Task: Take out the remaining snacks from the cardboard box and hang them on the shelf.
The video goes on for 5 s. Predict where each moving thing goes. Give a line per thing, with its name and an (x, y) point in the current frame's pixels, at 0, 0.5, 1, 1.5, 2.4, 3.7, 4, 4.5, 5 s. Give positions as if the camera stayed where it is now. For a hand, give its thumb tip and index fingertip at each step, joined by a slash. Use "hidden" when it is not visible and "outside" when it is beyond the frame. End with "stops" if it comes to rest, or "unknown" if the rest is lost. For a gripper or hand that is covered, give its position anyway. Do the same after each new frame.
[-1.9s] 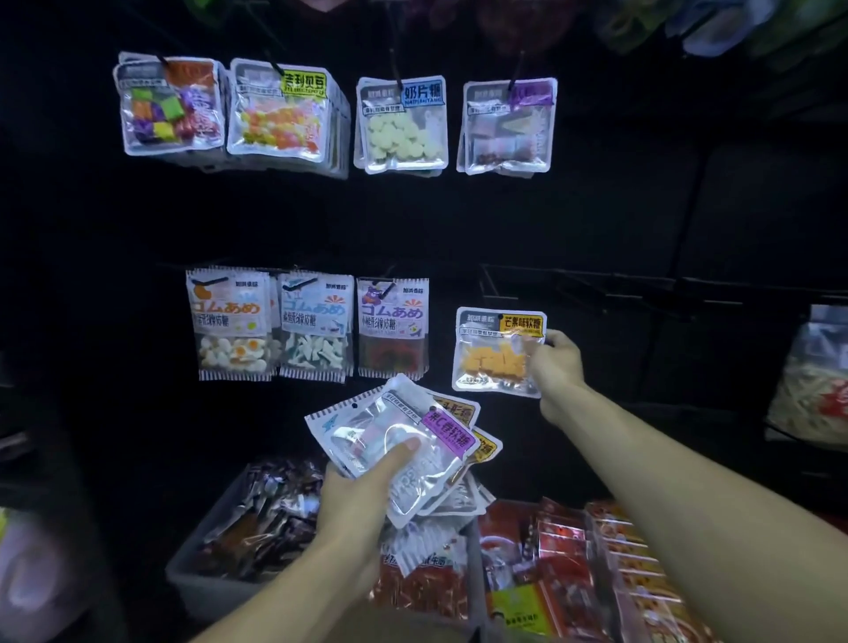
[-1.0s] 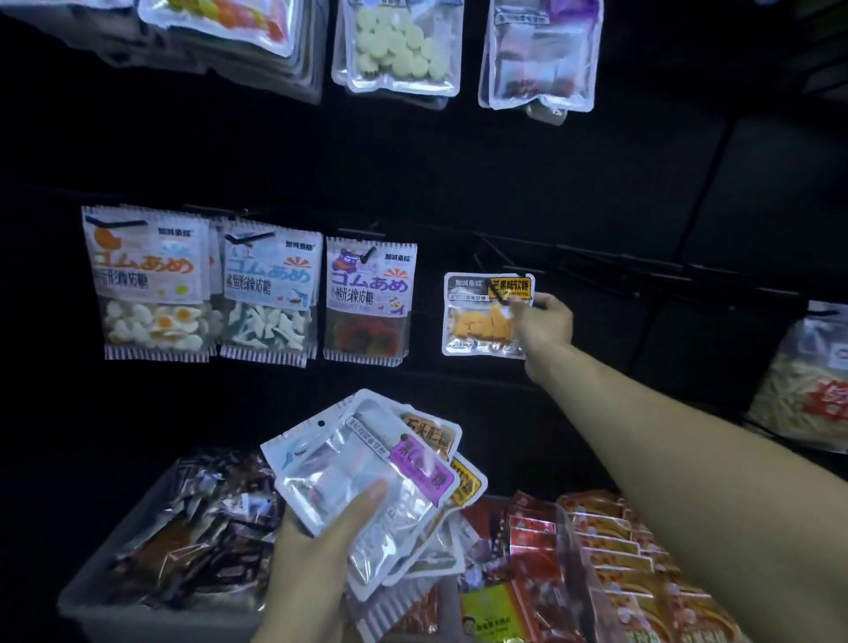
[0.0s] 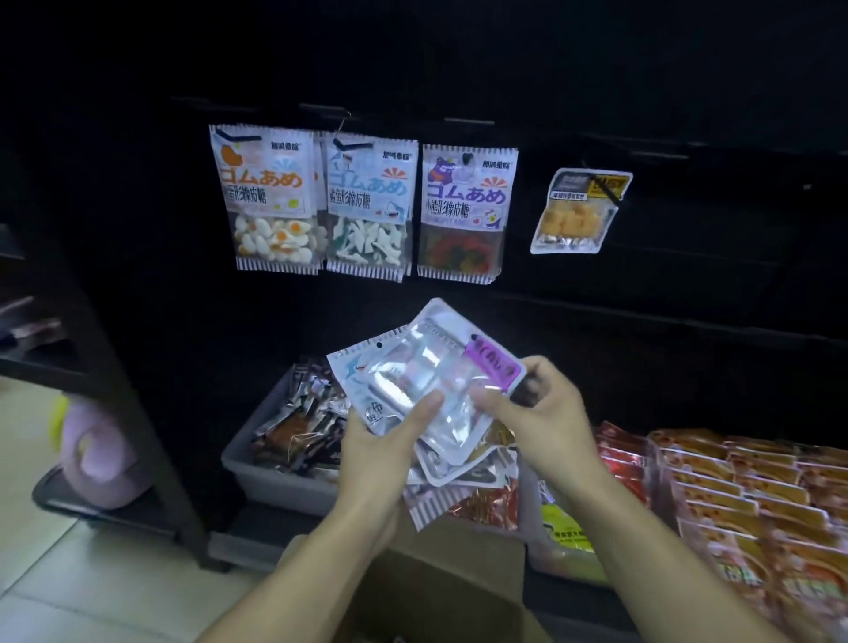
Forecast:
purple-label cube candy packet: (444, 381) (531, 327) outside outside outside outside stops
brown-label pebble candy packet: (457, 457) (467, 401) (618, 125) (613, 86) (569, 120) (760, 262) (777, 238) (771, 243) (754, 243)
yellow mango gummy packet: (506, 432) (498, 461) (645, 217) (639, 194) (595, 222) (629, 327) (666, 330) (638, 324) (637, 334)
blue shark gummy bag: (398, 422) (412, 423) (550, 213) (548, 174) (508, 190) (591, 321) (628, 316) (598, 313) (590, 324)
left hand: (451, 387)/(401, 372) (485, 422)/(421, 391) (649, 168)/(578, 192) (649, 89)/(560, 137) (600, 133)/(537, 128) (750, 300)/(568, 278) (796, 312)/(612, 276) (726, 308)/(600, 275) (723, 319)/(596, 286)
right hand: (470, 393)/(492, 384) (573, 318)/(575, 305) outside outside outside (815, 243)/(802, 238) (839, 211)/(831, 207) (834, 213)/(819, 212) (806, 215)/(805, 215)

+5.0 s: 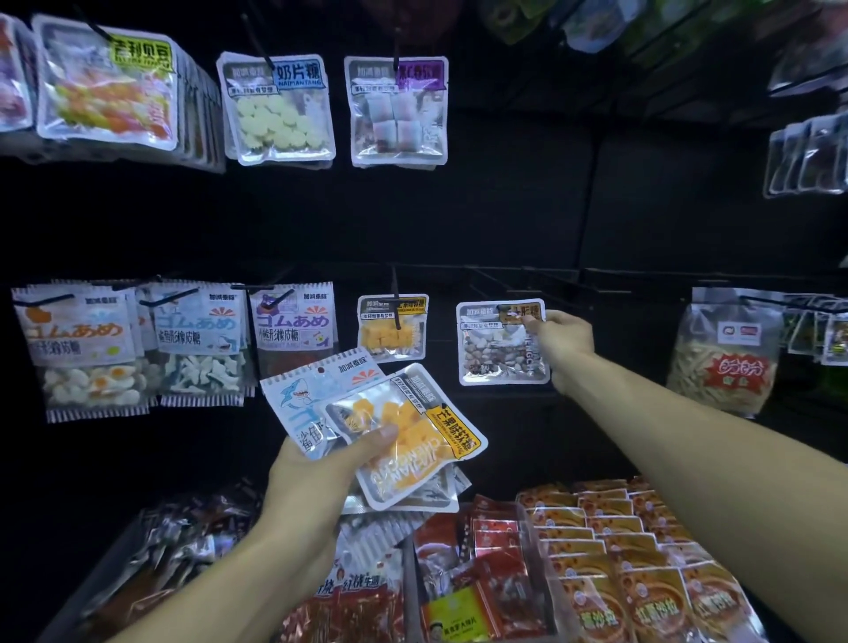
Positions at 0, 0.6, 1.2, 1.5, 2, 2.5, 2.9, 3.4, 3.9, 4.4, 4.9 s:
brown-label pebble candy packet: (502, 342) (481, 322) stops
yellow mango gummy packet: (407, 435) (368, 458) (359, 448) (402, 356) (405, 354) (390, 326) (400, 327) stops
blue-label coconut candy packet: hidden (376, 513) (319, 536) (327, 491) (329, 495) (308, 493) (283, 498) (313, 478) (339, 381) (449, 145) (558, 86)
blue shark gummy bag: (342, 444) (305, 470) (284, 517) (291, 478) (291, 480) (271, 482) (245, 498) (262, 514) (284, 448) (292, 330) (363, 296)
left hand: (409, 432)/(364, 404) (361, 463)/(325, 440) (339, 521)/(290, 493) (340, 483)/(296, 451) (339, 483)/(294, 459) (313, 485)/(278, 458) (281, 483)/(249, 465) (280, 492)/(271, 475) (277, 404)/(277, 397) (281, 288)/(281, 284) (358, 244)/(344, 255)
right hand: (527, 320)/(524, 320) (502, 331)/(519, 330) (359, 452)/(383, 421) (411, 350)/(419, 333) (413, 336)/(417, 325) (404, 344)/(427, 338) (291, 516)/(320, 478) (318, 487)/(345, 456) (358, 368)/(366, 364) (467, 127)/(480, 132) (576, 64)/(582, 69)

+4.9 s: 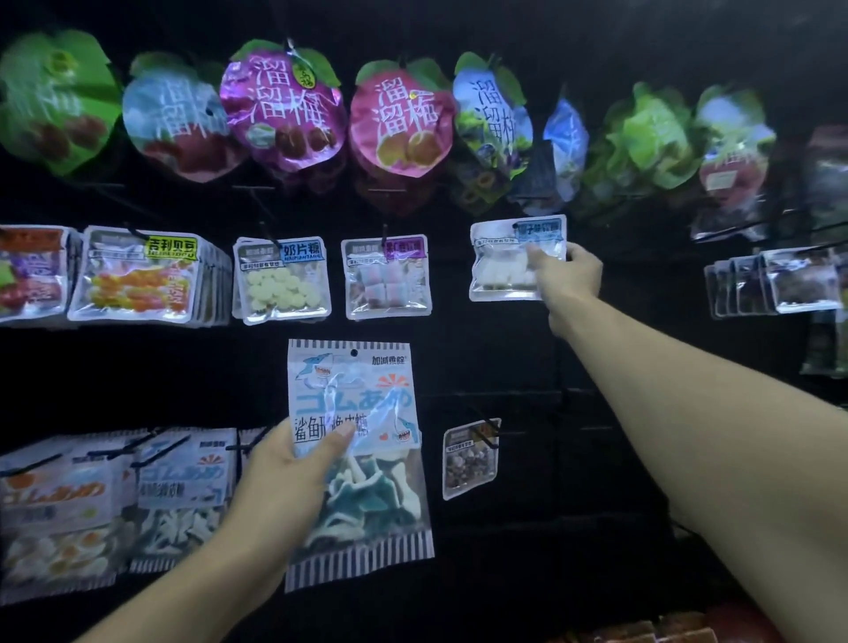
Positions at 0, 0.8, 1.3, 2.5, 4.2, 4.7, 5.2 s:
blue-label coconut candy packet: (518, 259) (507, 271) (494, 279) hidden hidden hidden hidden
blue shark gummy bag: (356, 460) (371, 471) (325, 501) (137, 556) hidden hidden hidden
left hand: (352, 414)/(339, 415) (363, 436)/(359, 426) (307, 472)/(312, 464) (114, 556)/(66, 514) outside unknown
right hand: (530, 244)/(535, 246) (516, 260)/(521, 264) (512, 285)/(528, 268) (174, 476)/(177, 498) outside unknown

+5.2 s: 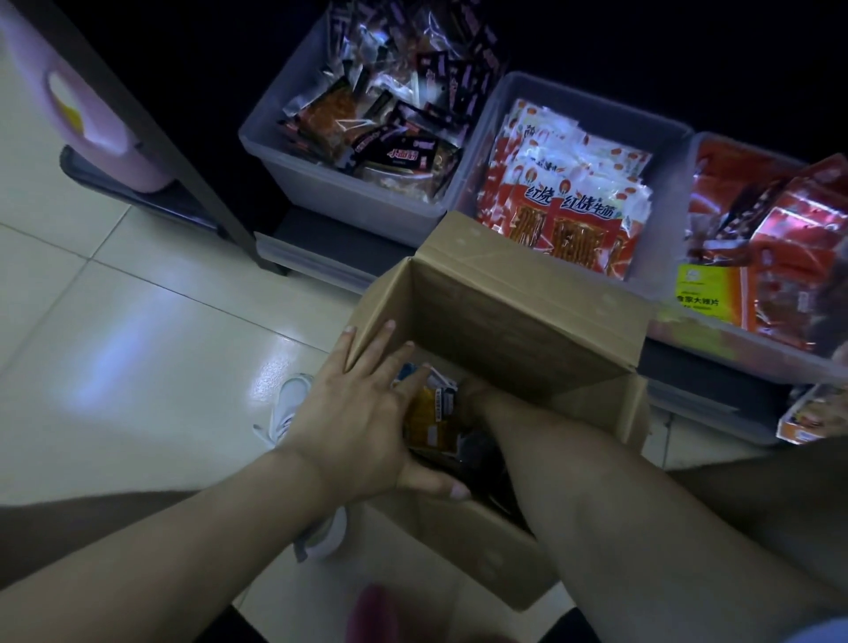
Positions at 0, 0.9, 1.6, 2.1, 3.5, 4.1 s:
bunch of assorted candy packets: (437, 418) (516, 464) (551, 387) (421, 277) outside outside
purple-label cube candy packet: hidden (621, 457) (680, 388) (741, 272) (658, 192) (846, 101)
yellow mango gummy packet: hidden hidden hidden (618, 318) (527, 279) (606, 196)
pink-label gummy worm packet: hidden hidden (571, 298) (633, 119) outside outside
left hand: (467, 491)/(438, 352) (494, 441)/(492, 335) (492, 381)/(498, 332) (439, 296)/(426, 264) (548, 129)/(522, 35) (621, 63)/(545, 5)
right hand: (436, 429)/(446, 410) (535, 425)/(549, 397) (618, 355)/(601, 321) (758, 234)/(728, 158) (708, 100)/(673, 102) outside

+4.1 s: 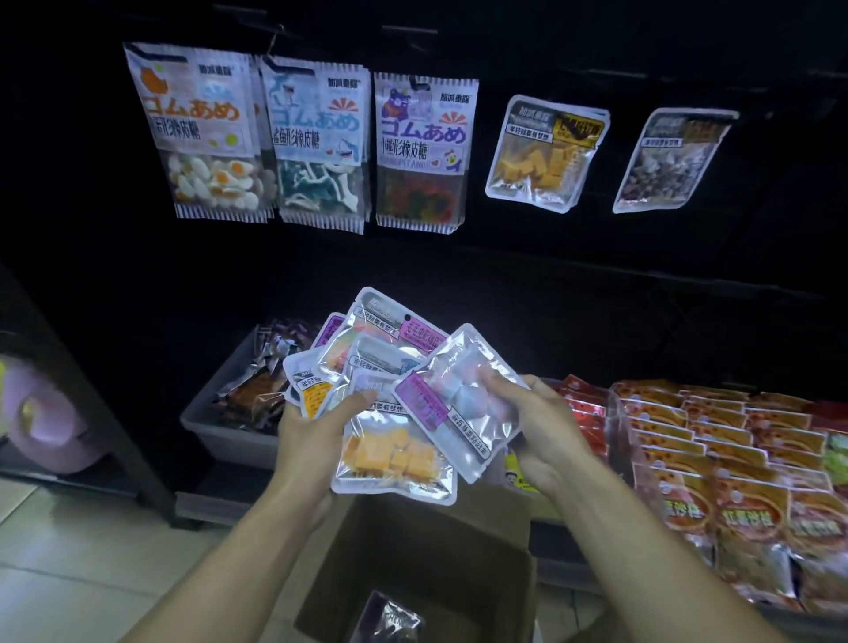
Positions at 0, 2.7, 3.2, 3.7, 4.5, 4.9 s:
bunch of assorted candy packets: (344, 387) hidden (367, 164) (319, 338) (429, 366) (424, 367)
purple-label cube candy packet: (462, 400) hidden outside stops
yellow mango gummy packet: (395, 444) hidden (467, 255) (418, 395) (569, 197) (571, 193)
pink-label gummy worm packet: (382, 342) hidden (430, 90) (356, 270) (448, 295) (441, 298)

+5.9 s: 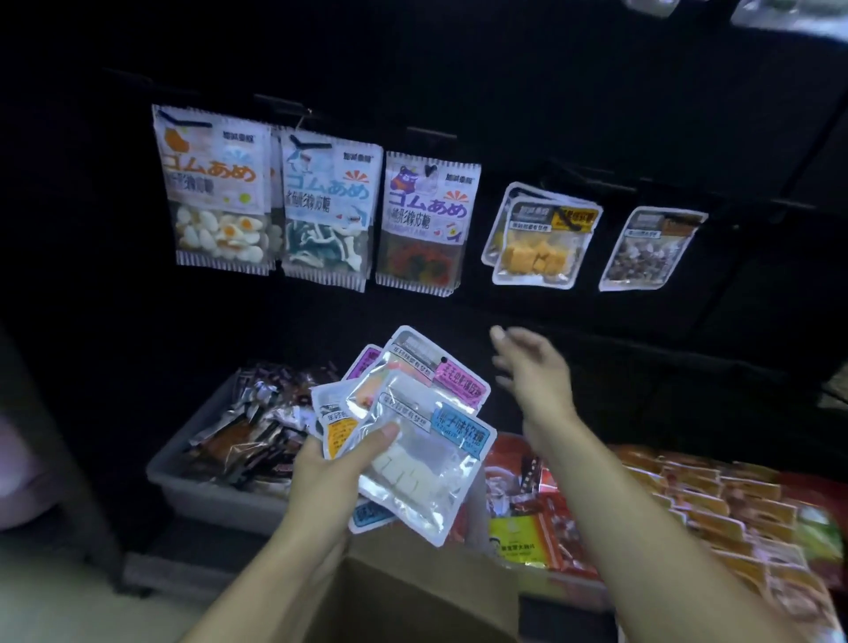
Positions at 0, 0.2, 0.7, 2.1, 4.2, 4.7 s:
bunch of assorted candy packets: (400, 448) (384, 474) (345, 461) (497, 273) hidden hidden
pink-label gummy worm packet: (421, 378) (413, 404) (469, 400) (626, 252) outside hidden
left hand: (396, 433)/(383, 417) (383, 459)/(366, 437) (347, 443)/(330, 432) (550, 247)/(485, 242) unknown
right hand: (494, 330)/(507, 330) (434, 414)/(434, 418) (488, 389)/(488, 383) (672, 252)/(660, 229) outside unknown

